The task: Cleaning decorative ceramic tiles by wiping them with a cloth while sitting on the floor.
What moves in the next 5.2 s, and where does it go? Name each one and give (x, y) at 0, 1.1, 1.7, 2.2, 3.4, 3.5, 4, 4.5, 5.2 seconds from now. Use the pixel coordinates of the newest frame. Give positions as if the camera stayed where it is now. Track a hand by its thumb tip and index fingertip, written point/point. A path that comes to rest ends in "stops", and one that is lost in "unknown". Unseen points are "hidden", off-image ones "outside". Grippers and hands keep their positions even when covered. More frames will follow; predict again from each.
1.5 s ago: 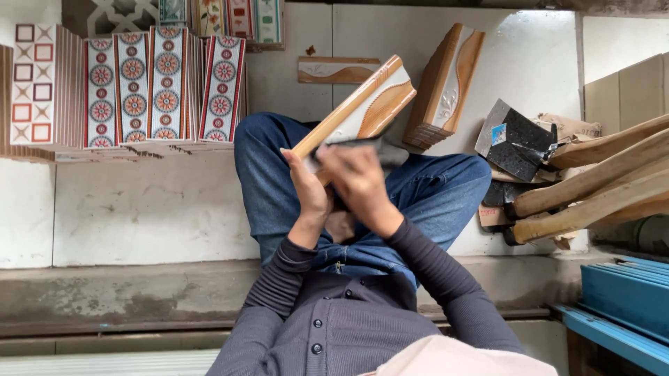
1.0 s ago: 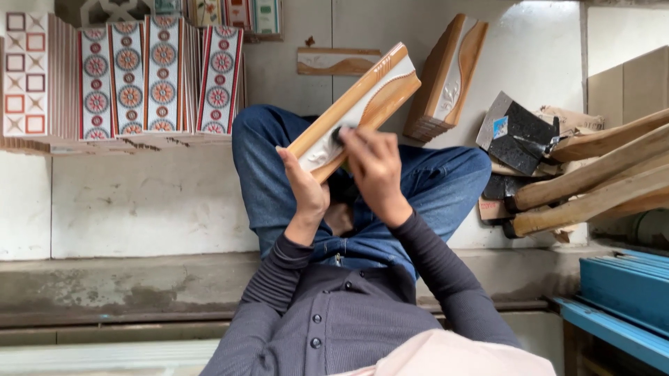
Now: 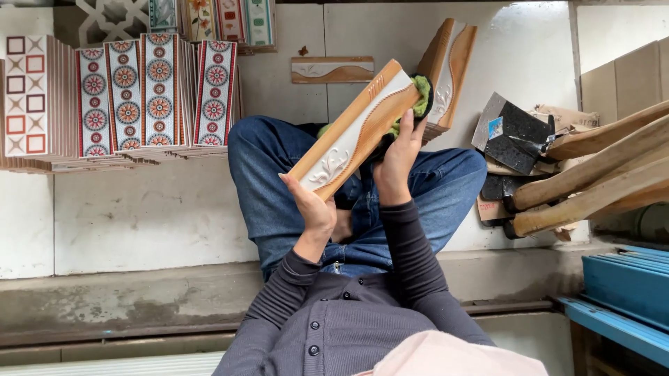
orange and white wave-pattern tile: (353, 129) (325, 134) (320, 137) (347, 119) (331, 133) (348, 132) (347, 142) (311, 132) (301, 123)
green and grey cloth: (412, 107) (345, 147) (331, 147) (363, 189) (341, 140) (345, 138) (347, 138) (318, 188) (307, 190)
left hand: (289, 175)/(300, 154) (326, 158)/(338, 139) (304, 149)/(333, 145) (301, 148)/(321, 118) (313, 139)/(343, 132) (326, 145)/(356, 136) (331, 154)/(345, 143) (272, 147)/(310, 129) (262, 139)/(326, 131)
right hand: (411, 110)/(426, 98) (325, 196)/(327, 153) (320, 181)/(315, 159) (381, 186)/(381, 165) (341, 176)/(356, 130) (321, 172)/(335, 130) (337, 142)/(337, 128) (313, 203)/(311, 195) (308, 207)/(302, 207)

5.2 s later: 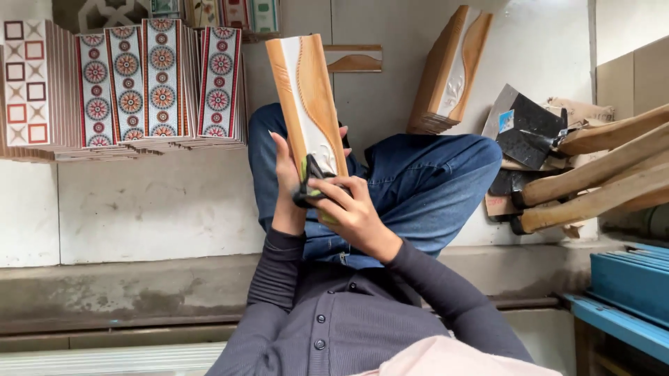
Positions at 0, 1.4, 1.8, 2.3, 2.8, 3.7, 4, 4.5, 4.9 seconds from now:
orange and white wave-pattern tile: (309, 115) (331, 126) (358, 146) (388, 133) (470, 53) (466, 51) (463, 56) stops
orange and white wave-pattern tile: (344, 59) (344, 59) (344, 59) (344, 59) (344, 59) (344, 59) (344, 59) outside outside
green and grey cloth: (315, 185) (332, 179) (358, 116) (424, 168) (427, 152) (431, 156) (428, 166) (424, 154) (419, 159)
left hand: (269, 130)/(335, 123) (291, 129)/(354, 130) (331, 146)/(360, 162) (375, 134)/(372, 116) (459, 62)/(442, 51) (454, 60)/(442, 44) (448, 60)/(436, 50) (338, 73)/(323, 38) (342, 75)/(319, 56)
right hand: (315, 202)/(310, 202) (331, 193)/(330, 194) (350, 115)/(357, 121) (440, 152)/(432, 127) (456, 119)/(456, 119) (444, 123)/(468, 110) (443, 133)/(467, 121) (445, 145)/(451, 125) (443, 143)/(445, 126)

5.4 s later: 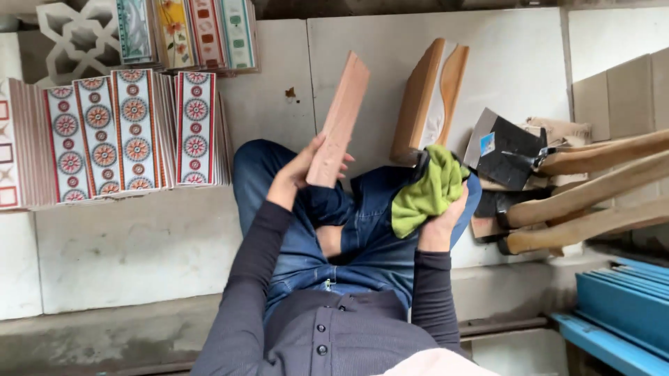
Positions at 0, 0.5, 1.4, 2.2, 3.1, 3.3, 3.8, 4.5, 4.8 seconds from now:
orange and white wave-pattern tile: (339, 120) (351, 216) (363, 218) (325, 184) (294, 179) (315, 190) (316, 195) (313, 218) (334, 216)
green and grey cloth: (429, 190) (334, 203) (374, 240) (325, 214) (376, 218) (317, 206) (318, 190) (326, 194) (339, 140)
left hand: (328, 130)/(349, 150) (323, 204)/(352, 194) (328, 220)/(327, 196) (301, 186)/(337, 174) (270, 185)/(319, 172) (300, 200)/(341, 194) (286, 203)/(327, 192) (290, 218)/(333, 222) (306, 230)/(339, 206)
right hand: (446, 198)/(442, 181) (330, 228)/(317, 214) (370, 189)/(363, 187) (304, 255)/(306, 213) (376, 222)/(375, 208) (300, 241)/(288, 212) (298, 224)/(294, 192) (307, 213)/(320, 181) (311, 161)/(334, 121)

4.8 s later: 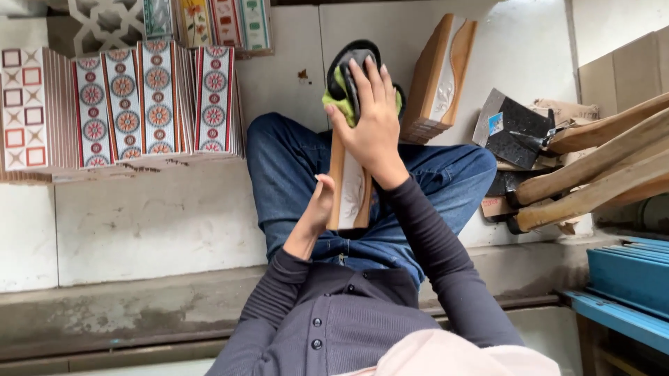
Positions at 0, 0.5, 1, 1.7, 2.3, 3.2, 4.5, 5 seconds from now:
orange and white wave-pattern tile: (353, 151) (347, 141) (336, 133) (336, 121) (325, 90) (337, 109) (322, 121) (332, 143)
green and grey cloth: (358, 84) (332, 145) (350, 128) (339, 166) (338, 167) (347, 179) (350, 187) (349, 182)
left hand: (324, 175)/(354, 162) (326, 172)/(334, 166) (310, 169)/(334, 152) (281, 137)/(337, 136) (281, 117)/(333, 106) (290, 123)/(342, 117) (320, 144)/(333, 141) (339, 188)/(331, 164)
right hand: (330, 105)/(353, 64) (317, 178)/(309, 149) (329, 154)/(345, 125) (315, 197)/(313, 170) (315, 190)/(315, 162) (320, 201)/(319, 181) (350, 189)/(343, 175) (347, 201)/(341, 180)

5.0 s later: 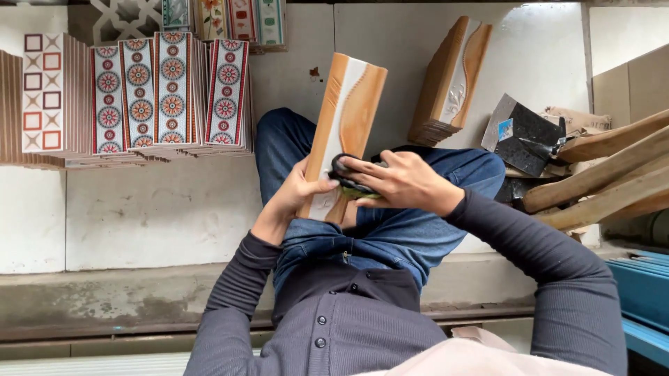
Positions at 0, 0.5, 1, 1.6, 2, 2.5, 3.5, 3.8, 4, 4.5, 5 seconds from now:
orange and white wave-pattern tile: (341, 139) (350, 154) (353, 161) (352, 158) (351, 160) (354, 162) (350, 136) (355, 143) (363, 146) (361, 144) (350, 115)
green and grey cloth: (355, 178) (368, 171) (382, 106) (375, 141) (377, 138) (372, 135) (365, 183) (350, 202) (359, 153) (364, 187) (341, 197)
left hand: (345, 183)/(339, 160) (345, 196)/(344, 177) (353, 200)/(352, 180) (346, 201)/(346, 181) (342, 205)/(343, 184) (351, 205)/(350, 185) (315, 147)/(354, 151) (312, 142)/(359, 148) (320, 141)/(370, 148) (303, 139)/(363, 148) (304, 129)/(351, 130)
right hand: (353, 196)/(348, 175) (361, 171)/(358, 153) (377, 109)/(374, 84) (369, 150)/(370, 126) (367, 141)/(367, 115) (365, 147)/(363, 119) (356, 184)/(349, 157) (343, 219)/(327, 202) (350, 165)/(350, 135) (334, 210)/(325, 185) (339, 213)/(331, 186)

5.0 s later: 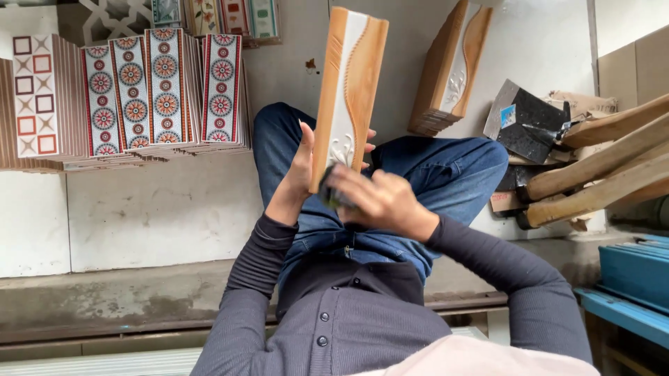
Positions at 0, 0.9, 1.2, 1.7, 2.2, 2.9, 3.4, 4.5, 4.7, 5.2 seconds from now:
orange and white wave-pattern tile: (348, 103) (348, 94) (327, 85) (323, 79) (297, 82) (353, 125) (349, 147) (347, 122) (327, 98) (318, 95)
green and grey cloth: (341, 188) (350, 160) (348, 166) (344, 174) (328, 189) (374, 100) (369, 119) (384, 101) (348, 182) (333, 189)
left hand: (301, 119)/(349, 119) (322, 125)/(363, 117) (306, 124)/(350, 109) (299, 113)/(343, 95) (269, 115)/(326, 91) (314, 152)/(350, 145) (329, 160)/(360, 154) (334, 163)/(345, 147) (289, 114)/(346, 125) (284, 119)/(345, 117)
right hand: (339, 204)/(330, 177) (344, 169)/(347, 143) (345, 172)/(345, 146) (339, 181)/(338, 155) (324, 199)/(321, 175) (374, 111)/(367, 80) (366, 128)/(357, 104) (382, 115)/(384, 88) (334, 198)/(326, 172) (328, 201)/(317, 177)

